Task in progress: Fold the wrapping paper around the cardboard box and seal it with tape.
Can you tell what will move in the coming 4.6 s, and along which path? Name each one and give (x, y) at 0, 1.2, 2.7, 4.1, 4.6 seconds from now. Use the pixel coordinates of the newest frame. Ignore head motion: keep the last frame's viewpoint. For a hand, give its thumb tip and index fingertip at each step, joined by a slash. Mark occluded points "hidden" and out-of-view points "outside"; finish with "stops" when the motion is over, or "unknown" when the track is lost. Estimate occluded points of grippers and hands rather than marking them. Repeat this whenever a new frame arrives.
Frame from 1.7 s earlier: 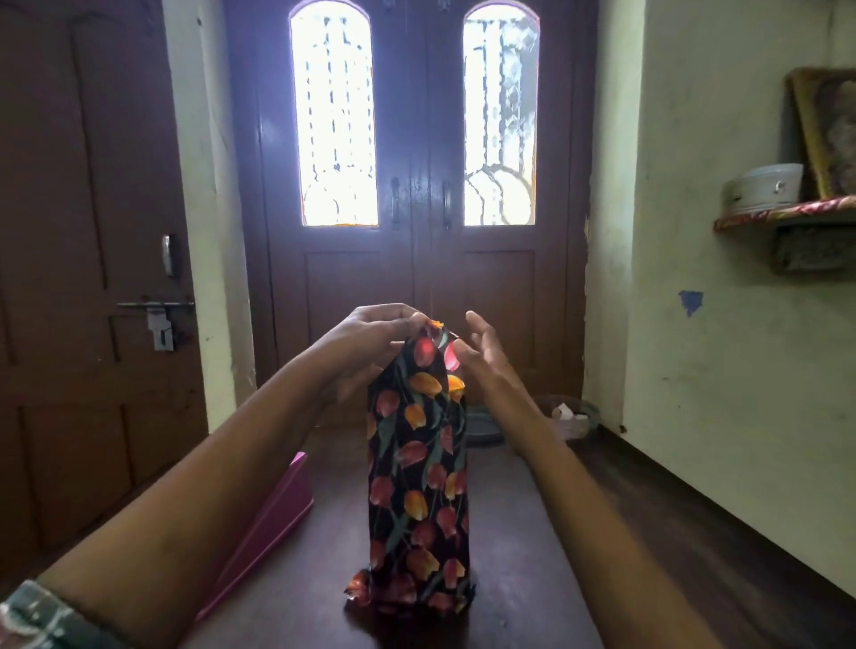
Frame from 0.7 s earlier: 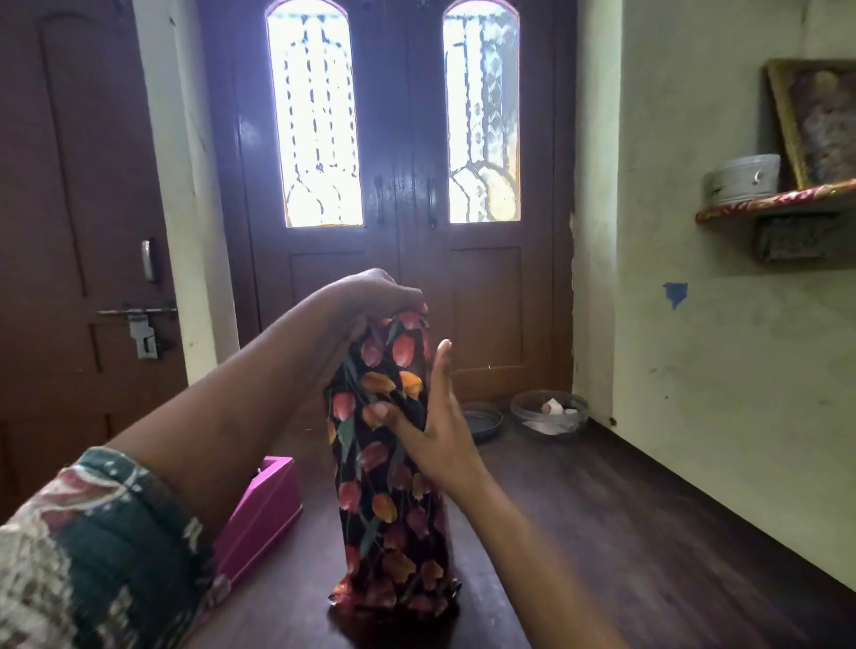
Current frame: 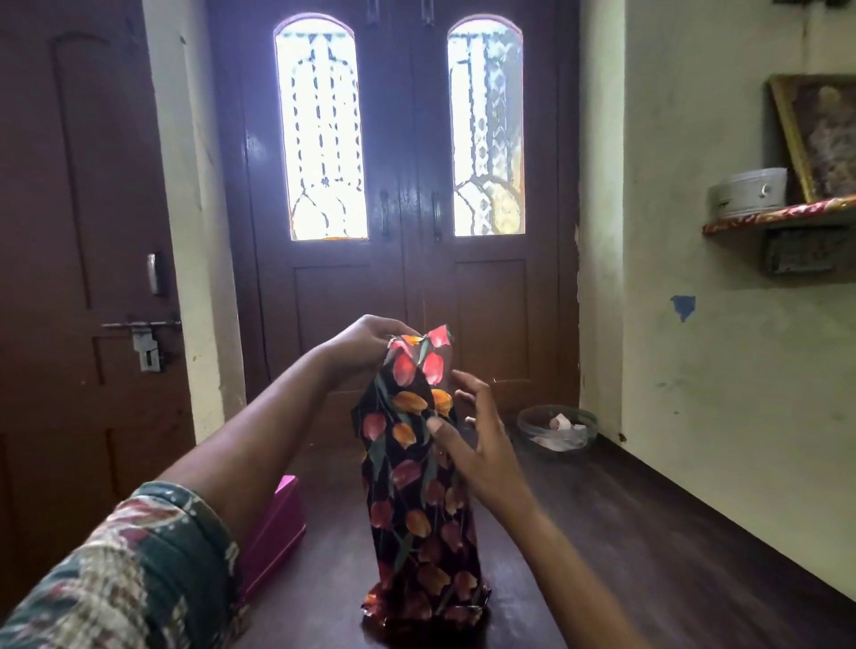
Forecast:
box wrapped in black tulip-print paper: (419, 486) (423, 502) (430, 504) (430, 516) (430, 522)
left hand: (409, 359)/(418, 350) (436, 339)/(449, 345) (387, 406)/(408, 412) (433, 406)/(412, 361) (442, 413)/(446, 388)
right hand: (424, 420)/(447, 369) (416, 430)/(437, 362) (437, 420)/(459, 349) (464, 385)/(427, 424) (478, 365)/(430, 399)

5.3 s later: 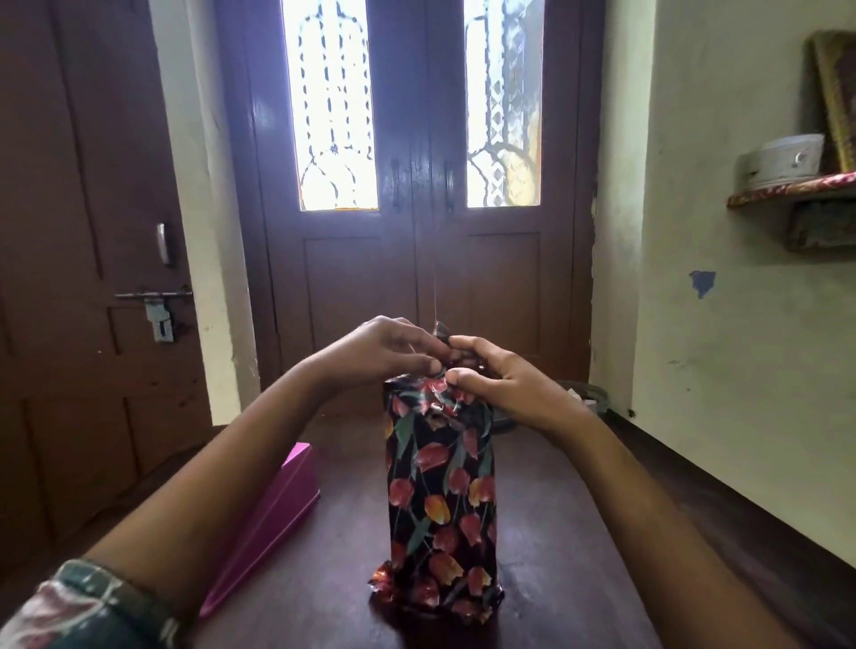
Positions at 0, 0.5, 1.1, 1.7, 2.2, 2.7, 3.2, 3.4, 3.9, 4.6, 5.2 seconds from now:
strip of clear tape: hidden hidden hidden hidden hidden hidden hidden hidden (194, 491) (173, 528) (363, 353)
left hand: (439, 369)/(451, 354) (427, 354)/(434, 359) (406, 360)/(423, 362) (415, 363)/(413, 372) (416, 366)/(422, 370) (349, 355)/(354, 355) (197, 492)/(186, 518) (205, 492)/(199, 521) (181, 497)/(186, 501) (178, 529)/(175, 540) (357, 358)/(361, 367)
right hand: (443, 372)/(437, 340) (438, 423)/(463, 334) (430, 390)/(428, 360) (435, 331)/(444, 364) (419, 375)/(418, 369) (412, 388)/(420, 360) (413, 388)/(418, 359) (416, 387)/(421, 357) (413, 389)/(422, 358) (415, 389)/(422, 357) (410, 394)/(452, 325)

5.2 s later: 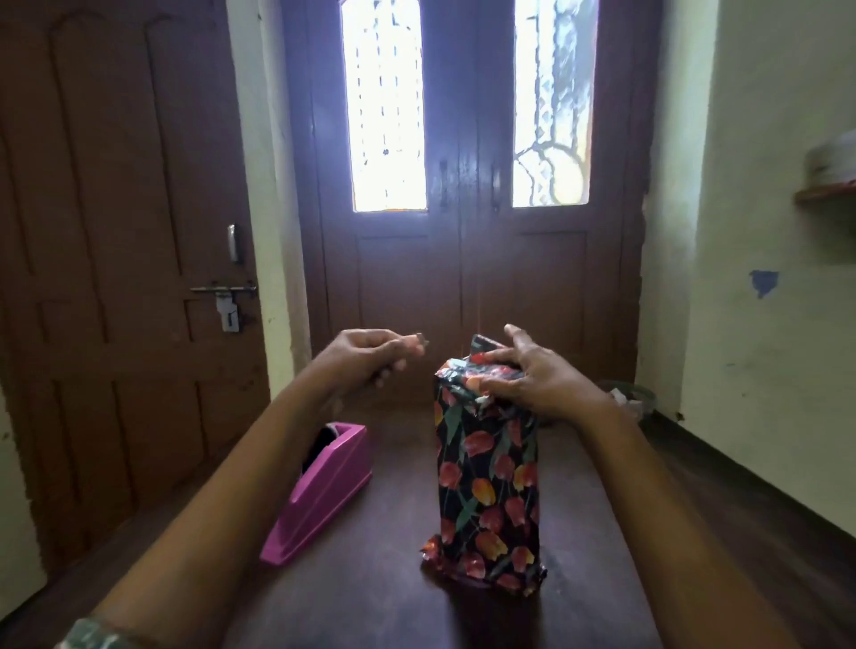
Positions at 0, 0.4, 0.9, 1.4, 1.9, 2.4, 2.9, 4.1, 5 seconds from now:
box wrapped in black tulip-print paper: (487, 475) (487, 474) (487, 475) (484, 471) (487, 475) (489, 470) (487, 460) (464, 473) (462, 470)
strip of clear tape: (421, 341) (481, 353) (474, 369) hidden hidden hidden hidden hidden hidden
left hand: (417, 346)/(419, 355) (483, 347)/(474, 357) (478, 365)/(447, 361) (475, 344)/(462, 347) (460, 364)/(463, 365) (473, 412)/(493, 364) (481, 329)/(485, 328) (471, 316)/(461, 330) (458, 311)/(463, 321)
right hand: (464, 379)/(501, 319) (462, 378)/(514, 302) (462, 376)/(514, 305) (460, 375)/(512, 305) (463, 378)/(508, 307) (518, 329)/(497, 324) (477, 398)/(477, 358) (455, 396)/(452, 372) (482, 325)/(473, 334)

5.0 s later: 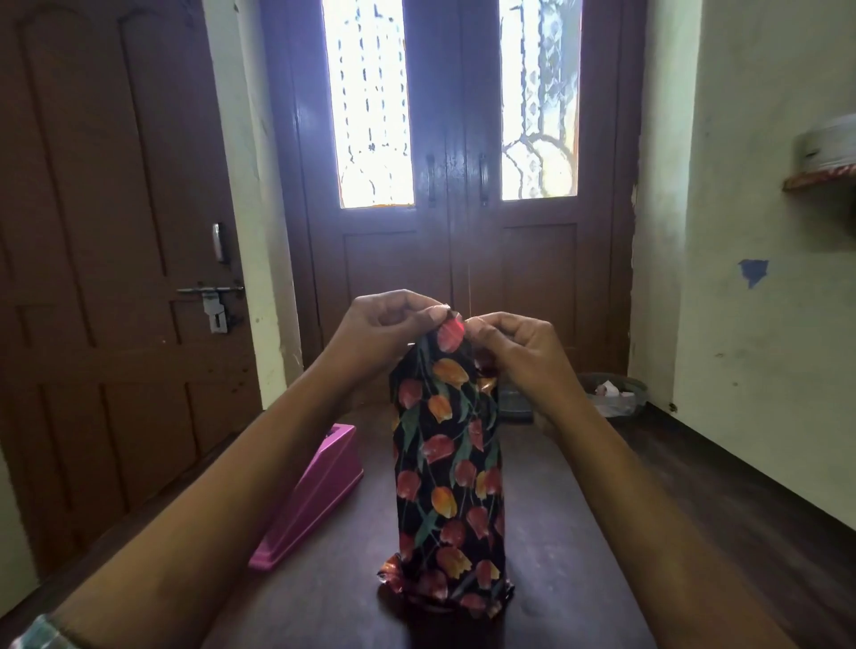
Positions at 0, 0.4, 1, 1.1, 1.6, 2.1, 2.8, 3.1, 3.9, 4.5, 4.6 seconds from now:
box wrapped in black tulip-print paper: (448, 471) (443, 472) (448, 471) (447, 471) (445, 472) (442, 482) (448, 484) (447, 450) (455, 450) stops
left hand: (441, 308)/(447, 318) (436, 306)/(441, 321) (441, 308)/(449, 321) (442, 308)/(449, 321) (447, 307)/(443, 317) (451, 344)/(444, 350) (439, 350)/(426, 363) (426, 363)/(422, 367) (433, 369)/(434, 358) (391, 363)/(388, 376) (348, 391)/(339, 404)
right hand: (467, 321)/(457, 331) (474, 329)/(470, 326) (448, 330)/(453, 319) (445, 327)/(450, 324) (430, 359)/(444, 351) (440, 386)/(480, 305) (433, 403)/(443, 353) (429, 402)/(438, 346) (471, 354)/(451, 353) (449, 354)/(451, 343) (449, 354)/(449, 342)

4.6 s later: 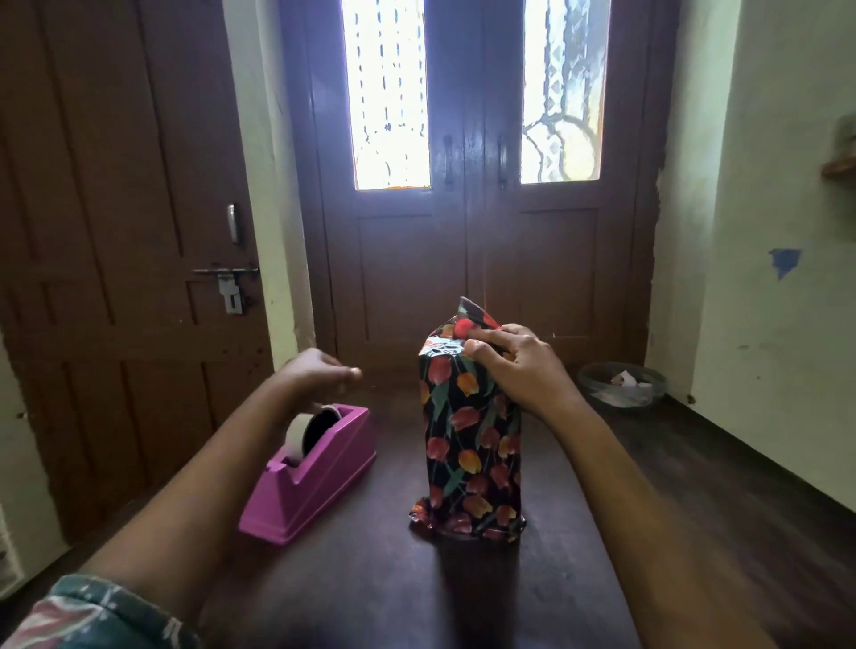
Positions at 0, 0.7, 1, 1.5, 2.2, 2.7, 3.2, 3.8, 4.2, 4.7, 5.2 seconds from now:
strip of clear tape: hidden hidden (279, 428) (255, 473) (257, 470) (254, 470) (313, 390) (481, 323) (484, 330) (487, 342) hidden
left hand: (363, 373)/(353, 386) (292, 431)/(283, 451) (275, 426)/(277, 431) (262, 480)/(249, 493) (266, 472)/(241, 489) (259, 470)/(231, 477) (318, 388)/(314, 402) (479, 320)/(471, 326) (485, 332)/(475, 337) (485, 334)/(442, 339) (447, 342)/(443, 330)
right hand: (467, 338)/(466, 326) (467, 336)/(468, 325) (468, 338)/(468, 325) (467, 338)/(470, 327) (470, 338)/(471, 327) (471, 336)/(472, 325) (460, 345)/(464, 336) (465, 352)/(468, 334) (463, 353)/(483, 335) (467, 351)/(502, 324) (475, 338)/(489, 331)

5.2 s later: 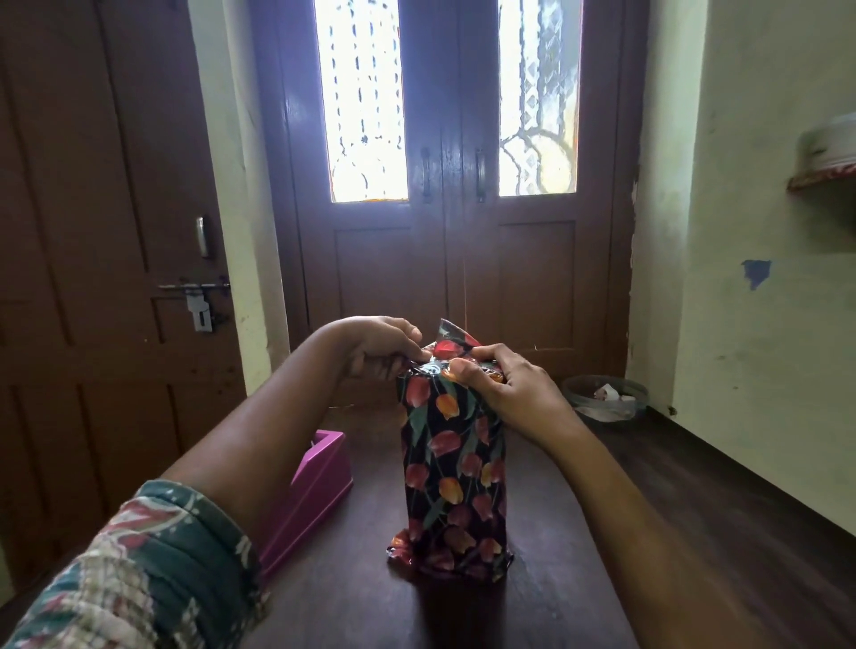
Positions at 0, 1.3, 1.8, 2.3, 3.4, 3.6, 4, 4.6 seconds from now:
left hand: (425, 362)/(421, 350) (453, 377)/(458, 350) (463, 347)/(475, 317) (455, 319)/(455, 325) (450, 327)/(449, 331) (448, 327)/(444, 335) (457, 343)/(452, 348) (452, 361)/(439, 350)
right hand: (454, 359)/(469, 350) (455, 398)/(445, 359) (450, 391)/(448, 371) (449, 392)/(451, 365) (446, 390)/(450, 367) (440, 377)/(458, 342) (452, 373)/(484, 319) (452, 372)/(459, 322)

